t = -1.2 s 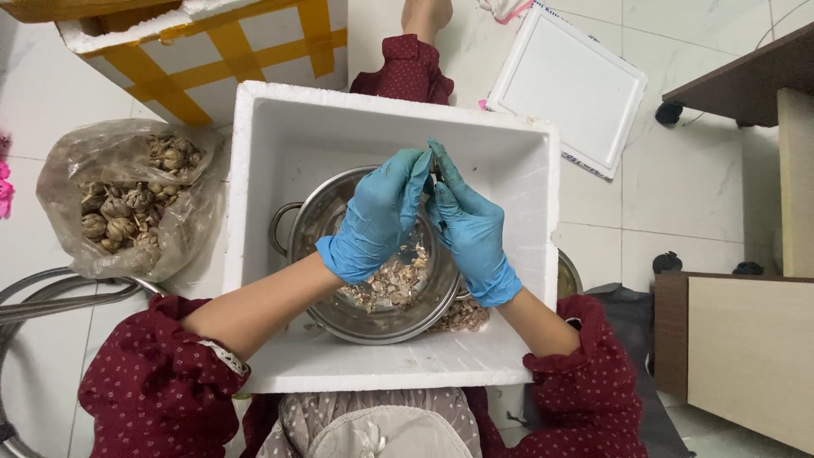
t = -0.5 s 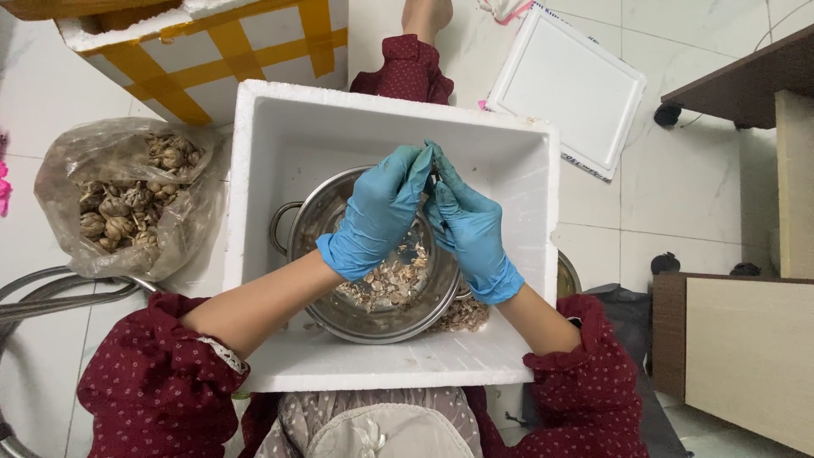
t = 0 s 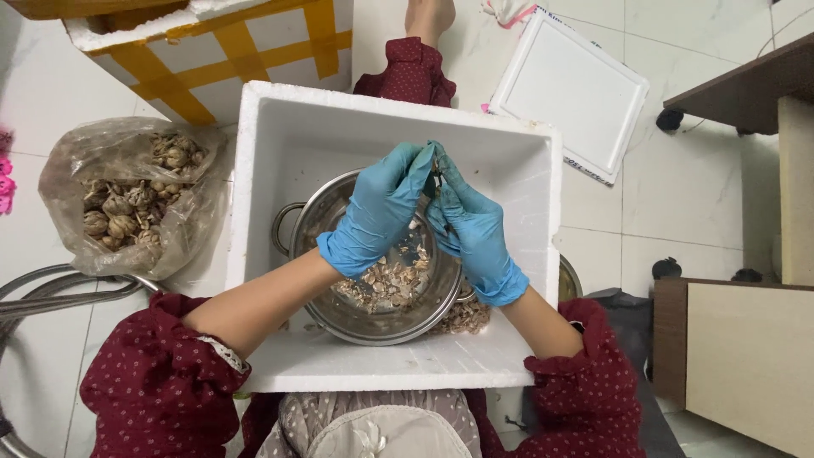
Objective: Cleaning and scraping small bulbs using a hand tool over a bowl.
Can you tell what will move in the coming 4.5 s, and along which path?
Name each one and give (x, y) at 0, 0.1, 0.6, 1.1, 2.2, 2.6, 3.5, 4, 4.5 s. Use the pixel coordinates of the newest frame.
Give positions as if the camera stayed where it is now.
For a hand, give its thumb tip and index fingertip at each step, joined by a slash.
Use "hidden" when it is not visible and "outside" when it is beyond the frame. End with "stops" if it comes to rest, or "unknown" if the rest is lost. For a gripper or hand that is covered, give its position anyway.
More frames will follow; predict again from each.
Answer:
right hand: (439, 187)/(438, 158) (438, 189)/(440, 159) (443, 182)/(441, 154) (437, 187)/(437, 158) (442, 188)/(443, 159) (451, 183)/(450, 157) (444, 185)/(452, 153) (445, 189)/(455, 156) (442, 194)/(446, 152)

